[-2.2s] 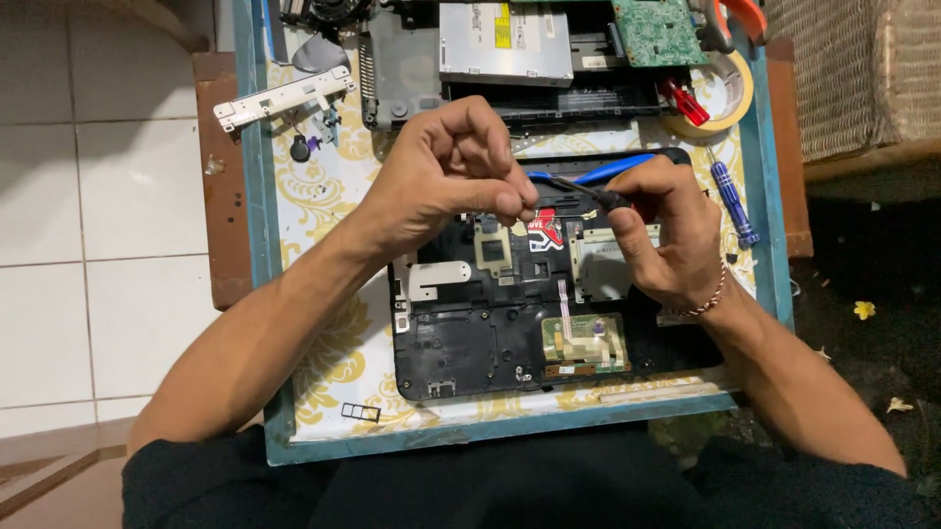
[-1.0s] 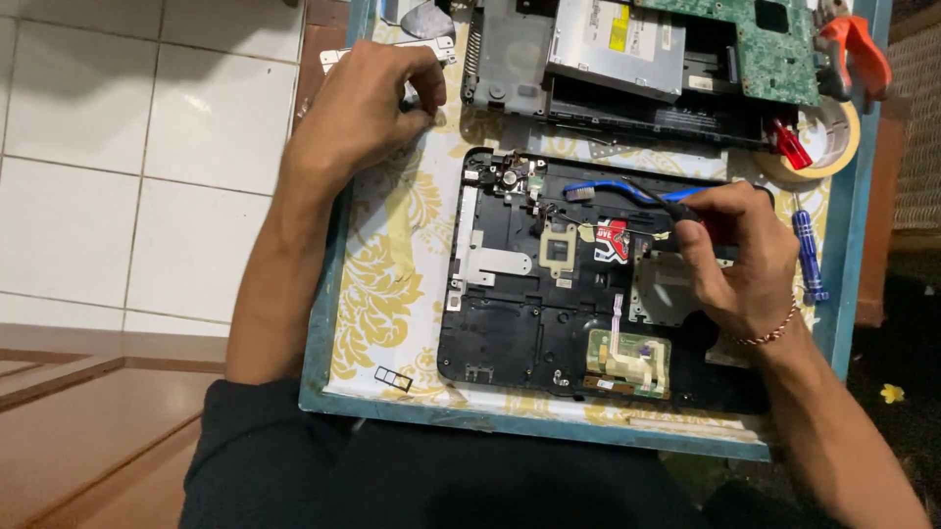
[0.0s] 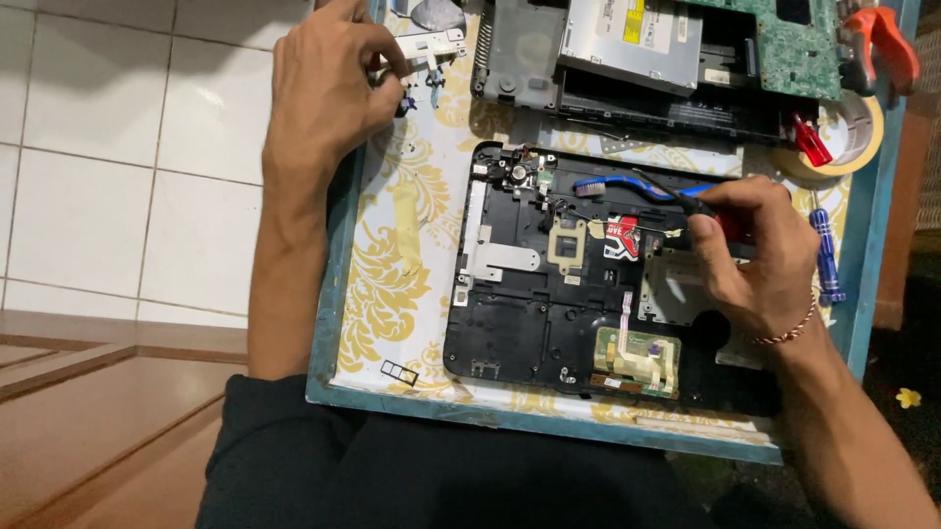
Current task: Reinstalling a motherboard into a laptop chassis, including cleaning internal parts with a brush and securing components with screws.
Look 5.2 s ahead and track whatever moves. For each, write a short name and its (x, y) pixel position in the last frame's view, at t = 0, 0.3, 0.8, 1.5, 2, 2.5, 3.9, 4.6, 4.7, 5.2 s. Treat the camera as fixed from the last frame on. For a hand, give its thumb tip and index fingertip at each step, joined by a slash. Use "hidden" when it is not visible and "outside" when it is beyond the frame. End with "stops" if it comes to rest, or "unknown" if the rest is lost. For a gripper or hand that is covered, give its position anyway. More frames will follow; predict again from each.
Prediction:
red and black handled screwdriver: (695, 206) (695, 204) (694, 202) (692, 199) (713, 194) (698, 194) (591, 158) hidden hidden hidden
tiny screw: hidden hidden hidden hidden (664, 137) (653, 147) (529, 170) hidden hidden hidden
left hand: (391, 80)/(403, 75) (384, 84)/(405, 74) (398, 81)/(405, 70) (557, 99)/(563, 100) (659, 149)/(662, 123) (652, 152)/(658, 131) (518, 192)/(525, 156) (504, 181)/(496, 136) (489, 182)/(491, 140) (490, 183)/(485, 147)
right hand: (699, 213)/(713, 197) (697, 210)/(712, 196) (697, 210)/(712, 194) (695, 203)/(706, 188) (713, 205)/(720, 183) (702, 203)/(702, 183) (601, 156)/(605, 140) (551, 143)/(544, 141) (528, 138)/(538, 127) (515, 144)/(540, 112)

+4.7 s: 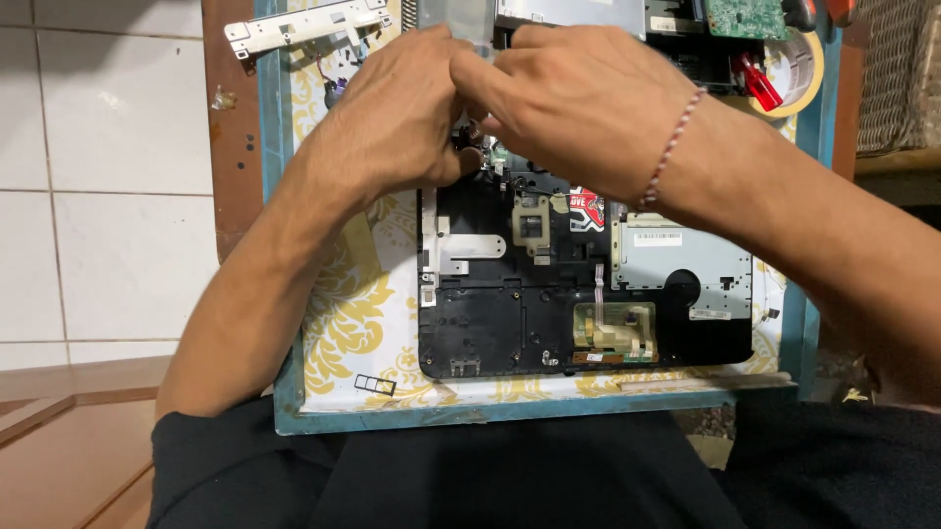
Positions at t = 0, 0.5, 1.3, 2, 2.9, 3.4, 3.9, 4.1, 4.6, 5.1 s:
red and black handled screwdriver: hidden hidden (483, 103) (482, 105) (521, 120) (522, 107) (698, 123) (704, 124) (683, 113) (728, 124)
left hand: (449, 161)/(445, 114) (451, 161)/(439, 123) (463, 165)/(434, 131) (457, 157)/(442, 124) (465, 161)/(466, 136) (471, 159)/(461, 132) (480, 159)/(477, 138) (476, 166)/(475, 129) (479, 164)/(476, 131) (471, 159)/(484, 125)
right hand: (488, 107)/(498, 94) (475, 116)/(497, 76) (492, 128)/(498, 64) (479, 123)/(497, 57) (527, 138)/(528, 102) (518, 126)/(516, 96) (681, 115)/(726, 98) (699, 117)/(736, 107) (691, 119)/(719, 100) (694, 137)/(706, 93)

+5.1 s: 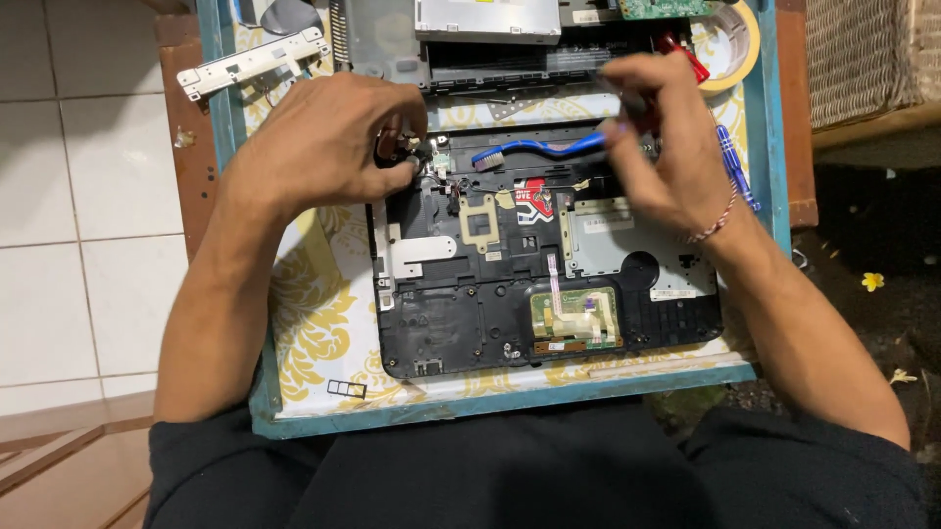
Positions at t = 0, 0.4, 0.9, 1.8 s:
red and black handled screwdriver: (632, 106) (571, 235) (581, 228) (586, 221)
left hand: (399, 168)/(409, 136) (407, 145)/(404, 135) (401, 116)/(393, 121) (267, 123)/(259, 127)
right hand: (603, 122)/(607, 80) (578, 195)/(503, 192) (556, 206)/(506, 198) (565, 193)/(516, 183)

